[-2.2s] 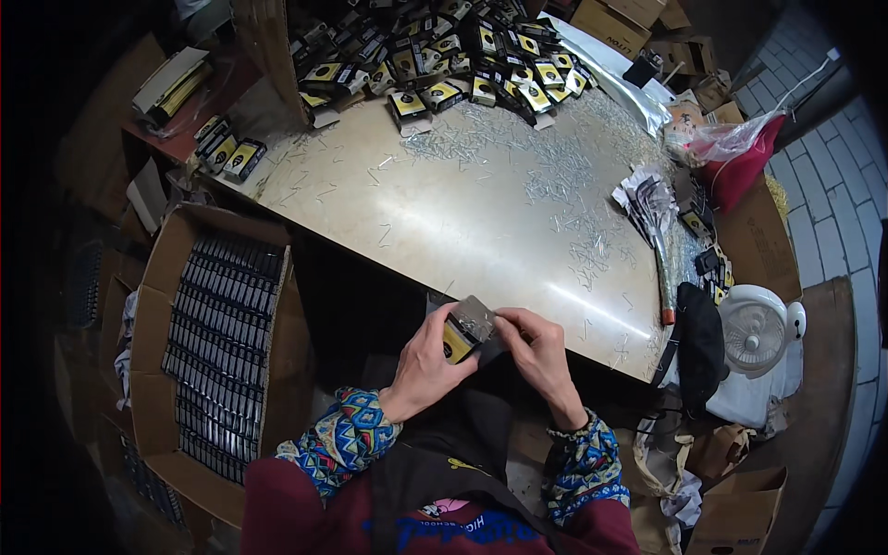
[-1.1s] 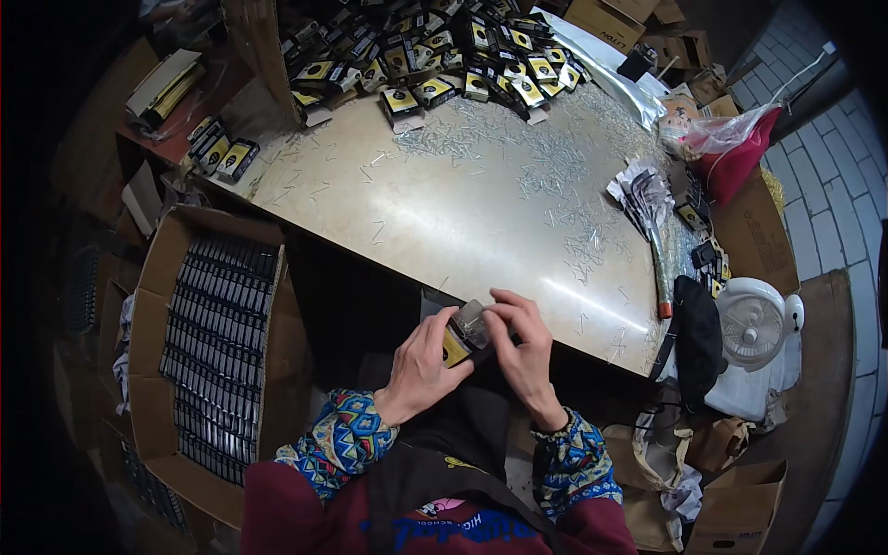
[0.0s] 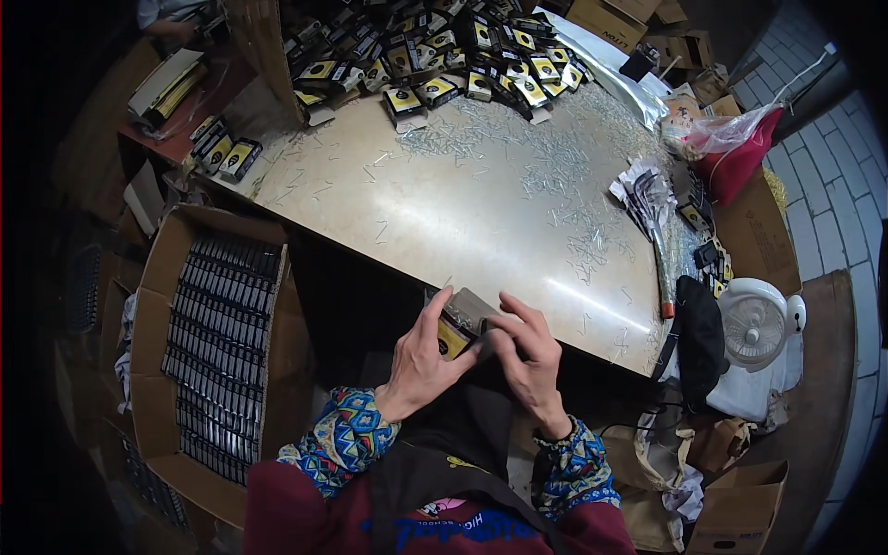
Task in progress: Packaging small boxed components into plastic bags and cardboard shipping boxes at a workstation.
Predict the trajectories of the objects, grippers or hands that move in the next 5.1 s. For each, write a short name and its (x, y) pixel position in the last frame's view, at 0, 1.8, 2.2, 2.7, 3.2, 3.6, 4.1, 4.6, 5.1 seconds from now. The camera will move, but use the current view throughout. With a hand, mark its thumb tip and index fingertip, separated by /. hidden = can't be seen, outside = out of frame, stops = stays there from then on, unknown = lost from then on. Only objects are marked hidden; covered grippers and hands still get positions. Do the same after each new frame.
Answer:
small black and yellow box: (459, 329) (249, 170) (239, 170) (224, 169) stops
small black and yellow box: (405, 105) (405, 105) (405, 105) (401, 121) (392, 203) (391, 378) (427, 399) (432, 388) (437, 375)
bunch of metal paper clips: (554, 172) (554, 172) (554, 172) (515, 184) (538, 249) (521, 256) (448, 340) (445, 355) (443, 368)
left hand: (475, 350)/(449, 292) (259, 148)/(245, 158) (254, 158)/(246, 136) (385, 133)/(409, 107) (392, 183)/(387, 189) (392, 360)/(394, 358) (430, 385)/(428, 375) (435, 401)/(417, 372) (456, 398)/(435, 336)
right hand: (485, 338)/(490, 313) (511, 274)/(510, 261) (508, 275)/(507, 263) (476, 178)/(486, 163) (551, 257)/(556, 237) (490, 251)/(501, 220) (463, 342)/(458, 309) (432, 406)/(417, 383) (458, 365)/(457, 355)

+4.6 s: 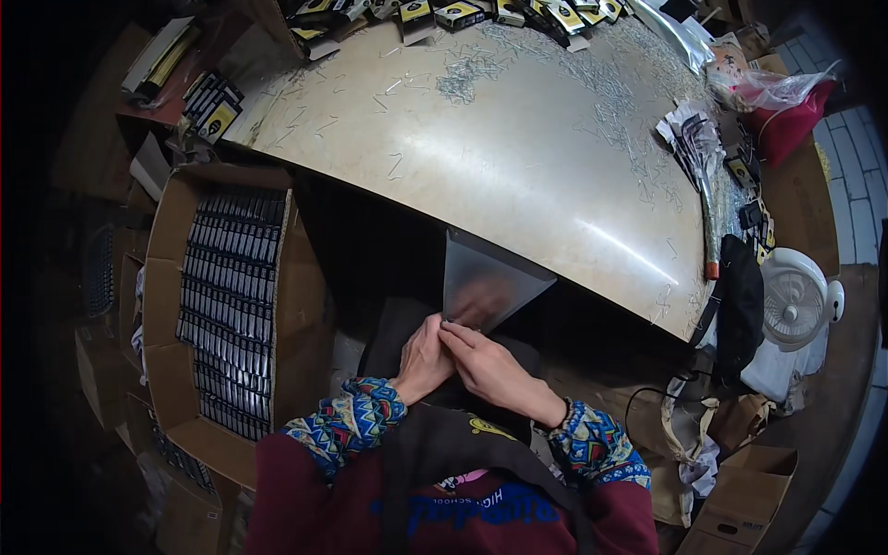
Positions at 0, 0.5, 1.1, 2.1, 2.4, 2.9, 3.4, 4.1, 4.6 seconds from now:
small black and yellow box: (455, 340) (462, 326) (477, 306) (473, 299) (464, 284) (466, 289) (466, 293) (569, 225) (284, 115)
left hand: (459, 349)/(441, 318) (482, 350)/(460, 282) (490, 320)/(476, 270) (491, 312)/(463, 246) (480, 303)/(447, 243) (478, 298)/(456, 255) (476, 309)/(456, 266) (487, 279)/(461, 215) (284, 121)/(270, 113)
right hand: (455, 358)/(440, 333) (485, 315)/(484, 303) (486, 289)/(492, 275) (481, 285)/(484, 272) (484, 296)/(491, 269) (481, 296)/(482, 271) (483, 290)/(482, 274) (597, 244)/(599, 222) (543, 220)/(546, 193)

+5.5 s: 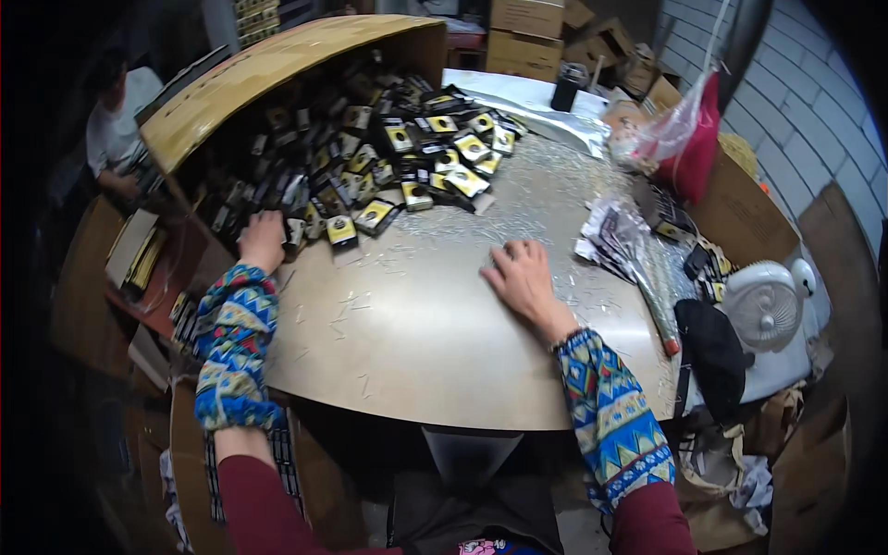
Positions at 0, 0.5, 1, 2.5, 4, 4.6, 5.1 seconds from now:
small black and yellow box: (259, 233) (341, 365) (390, 467) (442, 498) (452, 449) (457, 450) (495, 423)
bunch of metal paper clips: (511, 259) (526, 324) (526, 362) (443, 495) (451, 451) hidden hidden
left hand: (270, 244)/(275, 220) (337, 344)/(340, 331) (368, 451)/(378, 441) (451, 511)/(429, 471) (475, 463)/(433, 428) (466, 467)/(441, 438) (486, 461)/(451, 415)
right hand: (490, 268)/(495, 254) (521, 348)/(510, 333) (533, 347)/(528, 323) (472, 495)/(464, 482) (474, 466)/(471, 442) (467, 459)/(463, 444) (528, 418)/(517, 411)

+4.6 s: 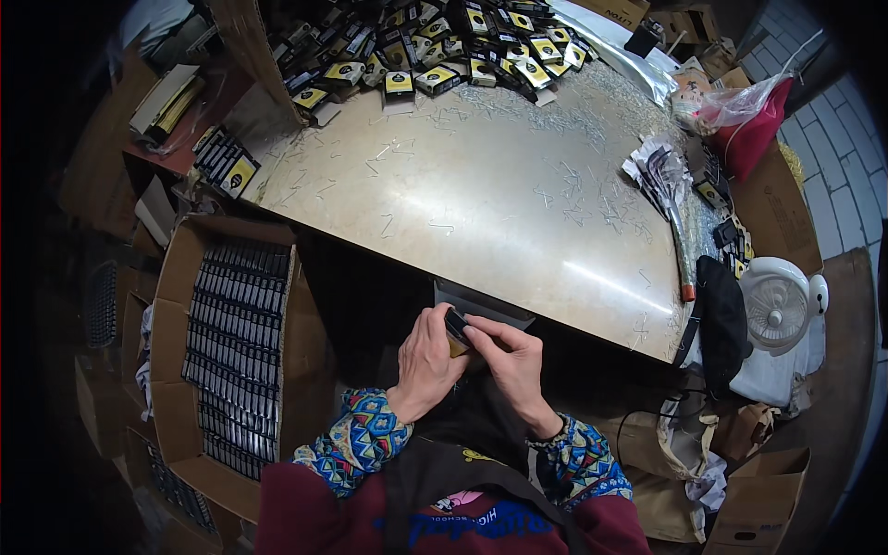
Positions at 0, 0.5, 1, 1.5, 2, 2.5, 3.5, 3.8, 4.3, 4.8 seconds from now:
small black and yellow box: (455, 330) (507, 303) (421, 252) (335, 202) (268, 164) stops
small black and yellow box: (311, 100) (311, 100) (311, 100) (313, 110) (384, 191) (412, 370) (444, 380) (428, 388) (453, 332) (460, 329)
bunch of metal paper clips: hidden hidden hidden (536, 147) (533, 218) (499, 233) (445, 371) (431, 384) (465, 325) (467, 316)
left hand: (463, 347)/(448, 305) (487, 343)/(466, 280) (303, 170)/(300, 143) (310, 113)/(316, 105) (393, 211)/(386, 184) (410, 360)/(416, 351) (457, 391)/(440, 363) (433, 406)/(424, 357) (462, 358)/(438, 295) (465, 355)/(453, 296)
right hand: (469, 335)/(468, 319) (543, 305)/(536, 291) (580, 206)/(584, 190) (516, 147)/(523, 128) (549, 212)/(550, 188) (494, 244)/(505, 213) (459, 391)/(451, 377) (458, 378)/(454, 363) (487, 329)/(490, 324) (480, 321)/(483, 311)

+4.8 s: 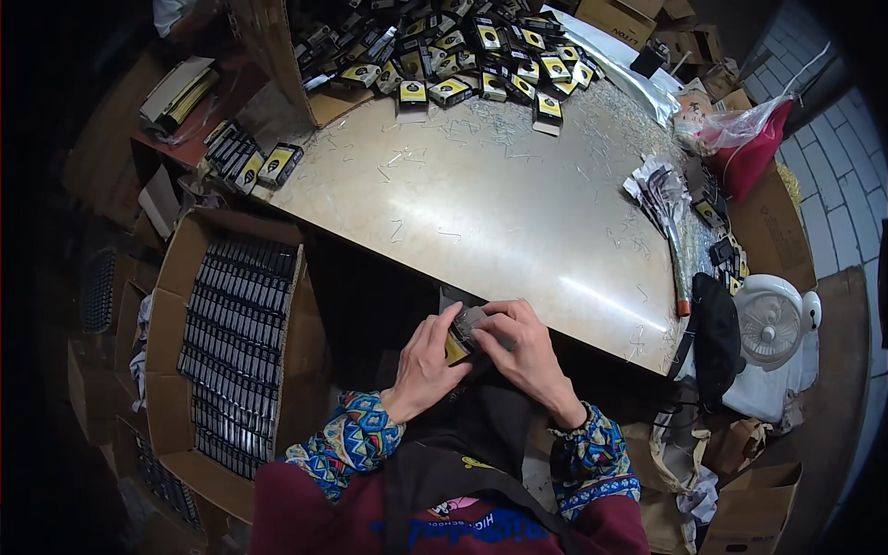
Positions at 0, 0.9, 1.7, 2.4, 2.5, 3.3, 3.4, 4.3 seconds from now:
small black and yellow box: (462, 337) (470, 330) (465, 334) (460, 331) (463, 333) (454, 236) (421, 211) hidden
left hand: (465, 363)/(456, 305) (474, 357)/(447, 285) (476, 350)/(466, 301) (473, 345)/(453, 310) (477, 346)/(456, 307) (446, 239)/(439, 224) (408, 209)/(404, 203) (400, 110)/(416, 101)
right hand: (482, 330)/(485, 320) (497, 317)/(495, 307) (478, 335)/(481, 310) (471, 337)/(472, 324) (475, 337)/(476, 325) (505, 277)/(515, 240) (508, 275)/(518, 238) (480, 129)/(490, 111)

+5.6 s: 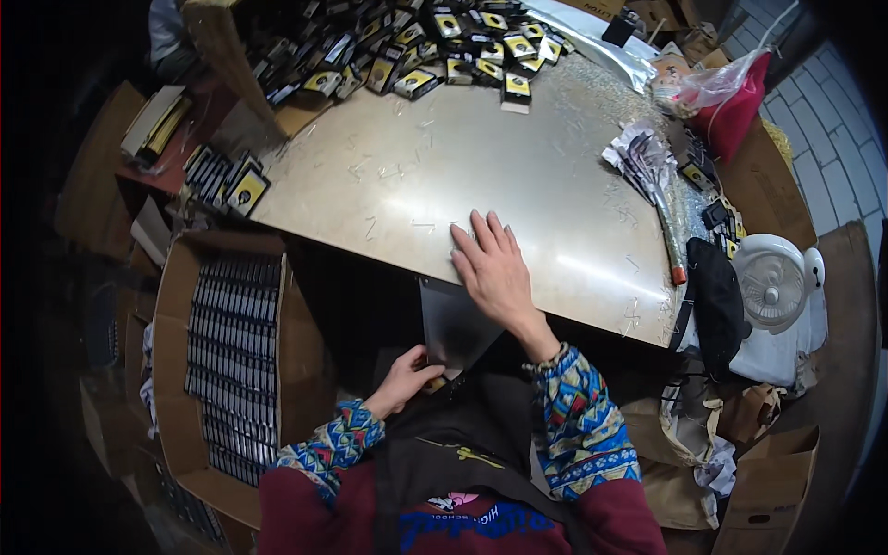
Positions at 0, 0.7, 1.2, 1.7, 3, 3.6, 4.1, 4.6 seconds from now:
small black and yellow box: (436, 382) (438, 384) (439, 386) (464, 339) (457, 333) (479, 323) (456, 312) (452, 320)
bunch of metal paper clips: (479, 264) (455, 340) (441, 383) hidden hidden hidden hidden hidden
left hand: (440, 367)/(437, 358) (463, 379)/(438, 356) (451, 401)/(436, 366) (470, 362)/(447, 313) (476, 345)/(445, 280) (477, 349)/(467, 280) (471, 330)/(442, 278) (476, 335)/(448, 287)
right hand: (458, 256)/(460, 226) (465, 370)/(449, 352) (460, 373)/(450, 357) (483, 335)/(475, 326) (467, 307)/(465, 290) (503, 292)/(496, 285) (467, 326)/(468, 299) (467, 325)/(466, 299)

